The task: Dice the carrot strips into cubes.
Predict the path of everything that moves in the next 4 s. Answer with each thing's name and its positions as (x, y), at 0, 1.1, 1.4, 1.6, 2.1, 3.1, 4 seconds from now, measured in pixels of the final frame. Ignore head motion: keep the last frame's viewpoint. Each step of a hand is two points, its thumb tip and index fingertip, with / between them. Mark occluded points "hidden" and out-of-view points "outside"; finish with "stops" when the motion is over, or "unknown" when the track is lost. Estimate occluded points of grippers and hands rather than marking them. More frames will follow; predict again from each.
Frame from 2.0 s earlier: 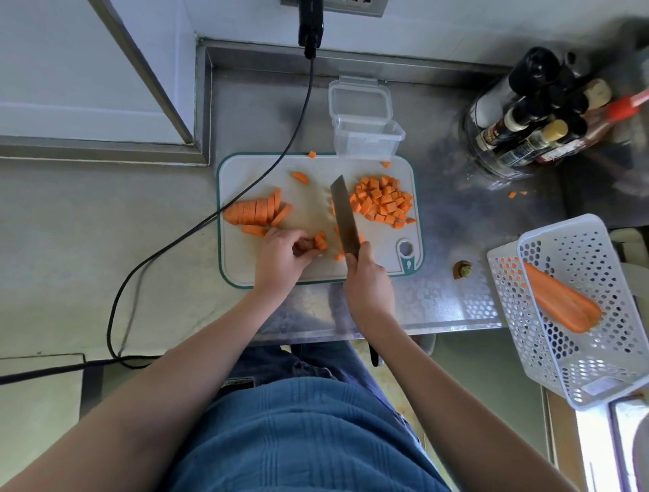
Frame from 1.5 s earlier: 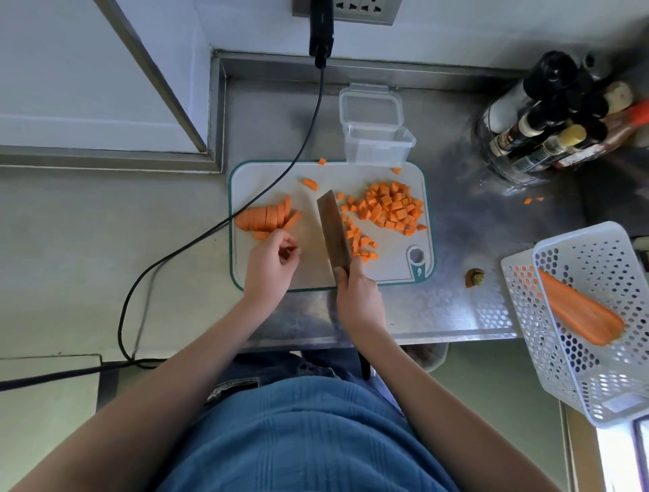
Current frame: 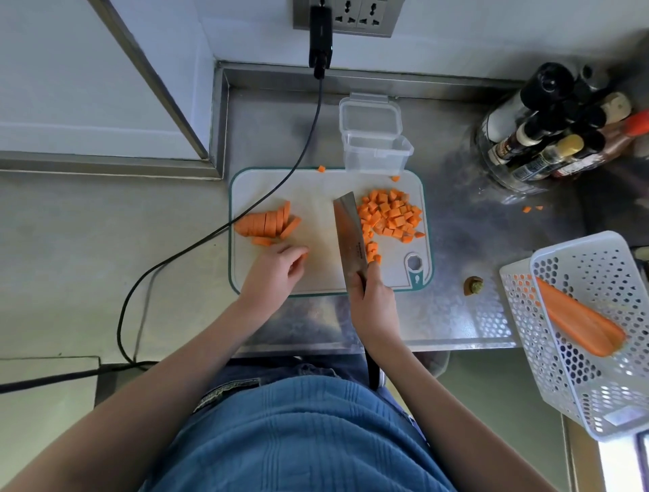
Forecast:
steel cleaver with black handle: (352, 246) (353, 248) (352, 250) (347, 247) (341, 244) (343, 248) (323, 253)
small stack of carrot slices: (288, 220) (287, 226) (287, 220) (285, 223) (289, 223) (313, 262) (317, 261)
left hand: (301, 262)/(306, 249) (286, 235)/(307, 213) (290, 234)/(296, 207) (289, 242)/(297, 206) (289, 237)/(296, 208) (309, 275)/(314, 251) (317, 273)/(316, 251)
right hand: (355, 272)/(360, 275) (357, 274)/(361, 270) (356, 276)/(365, 271) (353, 275)/(357, 275) (346, 269)/(350, 275) (346, 274)/(350, 272) (333, 293)/(330, 282)

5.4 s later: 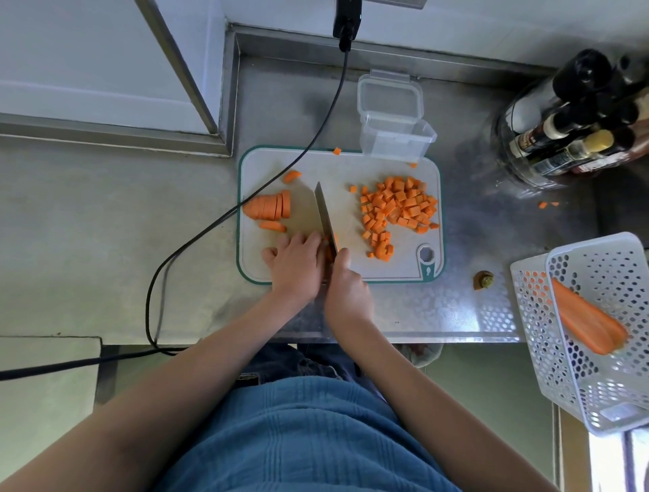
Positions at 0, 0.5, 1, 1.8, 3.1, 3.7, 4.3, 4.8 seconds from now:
steel cleaver with black handle: (329, 233) (360, 224) (414, 268) (358, 239) (399, 251) (404, 254) (383, 244) (349, 241)
small stack of carrot slices: (329, 246) (337, 247) (341, 254) (326, 259) stops
small carrot cube: (337, 151) (337, 151) (337, 151) (337, 151) (337, 151) (350, 168) hidden hidden
left hand: (320, 239)/(316, 248) (319, 237)/(315, 256) (316, 246)/(353, 239) (326, 274)/(323, 237) (306, 183)/(321, 154) (327, 179)/(342, 148) (322, 263)/(329, 222) (319, 274)/(325, 246)
right hand: (343, 279)/(339, 262) (359, 258)/(363, 261) (410, 284)/(413, 298) (366, 274)/(369, 263) (397, 275)/(400, 283) (402, 279)/(404, 286) (383, 275)/(388, 280) (357, 271)/(360, 263)

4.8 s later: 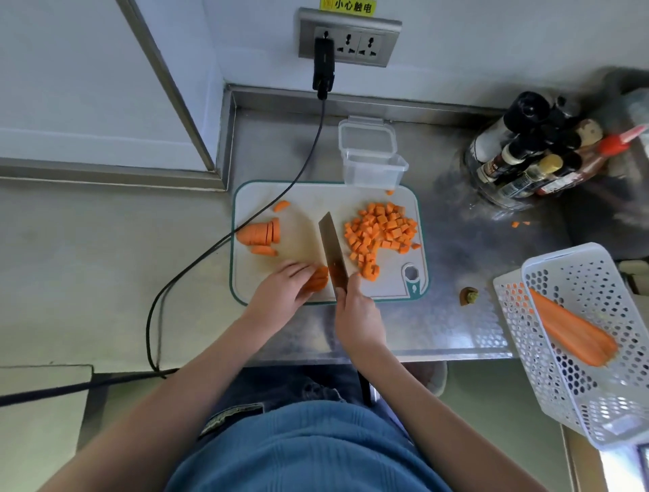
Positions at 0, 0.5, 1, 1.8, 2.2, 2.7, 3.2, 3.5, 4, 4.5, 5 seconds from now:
steel cleaver with black handle: (336, 261) (333, 250) (333, 247) (326, 242) (344, 247) (331, 240) (321, 243) (318, 246) (339, 245) (336, 249) (340, 240)
small stack of carrot slices: (316, 278) (318, 266) (318, 264) (318, 265) (315, 265) (316, 264) (312, 265) (311, 265) (314, 264) (325, 263) (323, 263)
left hand: (309, 295)/(313, 268) (303, 286)/(314, 255) (309, 276)/(314, 266) (309, 276)/(315, 263) (308, 278)/(311, 255) (310, 273)/(312, 259) (310, 273)/(311, 264) (305, 276)/(310, 269) (312, 276)/(311, 263) (313, 278)/(307, 251) (317, 272)/(312, 256)
right hand: (344, 288)/(347, 281) (337, 284)/(340, 273) (339, 277)/(344, 268) (333, 269)/(337, 262) (347, 268)/(359, 260) (334, 263)/(340, 259) (328, 276)/(332, 269) (333, 288)/(332, 268) (343, 269)/(350, 265) (340, 275)/(346, 271) (341, 262)/(349, 267)

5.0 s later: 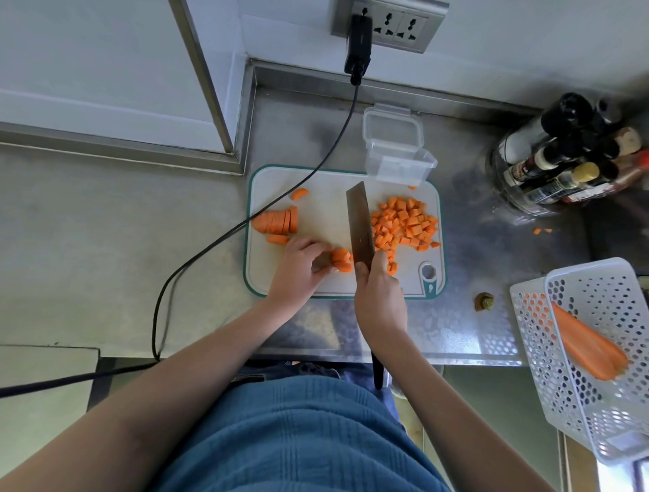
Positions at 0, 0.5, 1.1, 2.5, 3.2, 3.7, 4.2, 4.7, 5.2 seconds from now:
steel cleaver with black handle: (362, 237) (347, 240) (362, 240) (337, 248) (387, 236) (398, 229) (390, 262) (381, 258) (373, 261)
left hand: (334, 267)/(330, 250) (333, 266)/(331, 253) (331, 269)/(328, 253) (303, 272)/(307, 265) (350, 278)/(368, 241) (360, 255)/(377, 224) (375, 260)/(369, 252) (297, 223)/(309, 203) (292, 194)/(302, 191)
right hand: (362, 261)/(369, 266) (352, 273)/(359, 263) (363, 263)/(368, 268) (342, 273)/(346, 274) (385, 251)/(389, 259) (403, 253)/(409, 258) (414, 272)/(417, 265) (406, 293)/(414, 276) (393, 292)/(401, 273)

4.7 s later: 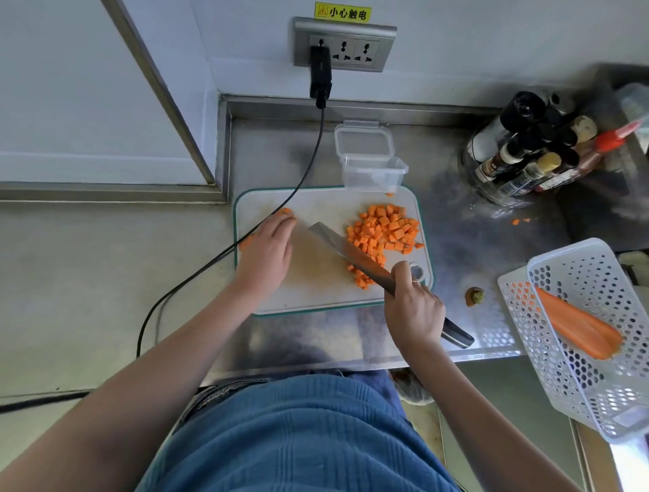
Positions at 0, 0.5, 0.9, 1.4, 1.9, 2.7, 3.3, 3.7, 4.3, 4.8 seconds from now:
steel cleaver with black handle: (367, 266) (360, 270) (355, 271) (348, 271) (348, 272) (340, 271) (337, 258) (319, 260) (327, 269) (327, 272)
small stack of carrot slices: (276, 240) (276, 240) (276, 240) (276, 240) (275, 240) (280, 245) (294, 248) (307, 258) (315, 274) (317, 273)
left hand: (282, 242)/(291, 222) (274, 215)/(285, 211) (256, 228)/(276, 213) (263, 247)/(274, 225) (270, 245)/(281, 218) (278, 241)/(285, 233) (287, 248)/(295, 237) (297, 263)/(303, 248) (318, 290)/(316, 261) (324, 286)/(313, 258)
right hand: (396, 297)/(401, 279) (383, 297)/(388, 278) (381, 299)/(386, 279) (374, 291)/(378, 277) (373, 288)/(378, 276) (361, 286)/(367, 278) (343, 286)/(343, 277) (325, 285)/(326, 283) (335, 300)/(334, 292) (337, 306)/(337, 295)

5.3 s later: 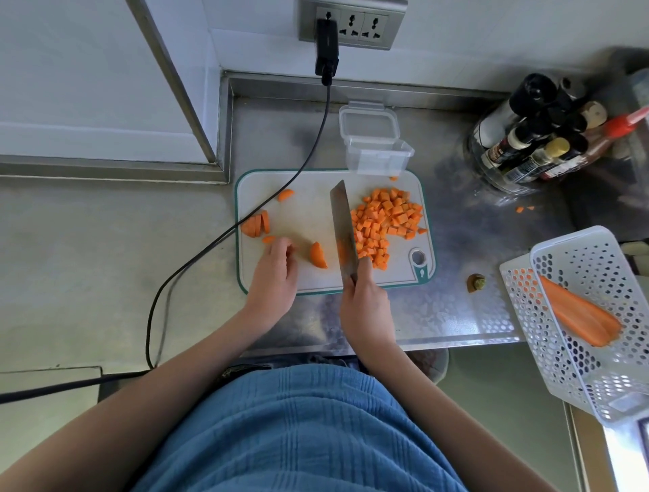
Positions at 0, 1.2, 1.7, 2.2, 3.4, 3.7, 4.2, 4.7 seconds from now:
steel cleaver with black handle: (346, 239) (315, 237) (314, 237) (318, 238) (376, 238) (361, 227) (349, 235) (339, 235)
carrot strip: hidden hidden hidden (333, 238) (317, 223) (318, 228) (321, 234) (315, 237)
left hand: (294, 255)/(296, 253) (307, 244)/(307, 261) (307, 244)/(307, 260) (305, 249)/(305, 262) (312, 264)/(316, 251) (297, 219)/(320, 209) (319, 233)/(316, 228) (292, 255)/(303, 224)
right hand: (351, 276)/(352, 263) (336, 287)/(326, 265) (336, 288)/(329, 260) (333, 286)/(330, 259) (372, 268)/(380, 272) (362, 260)/(365, 259) (353, 271)/(355, 269) (342, 267)/(347, 260)

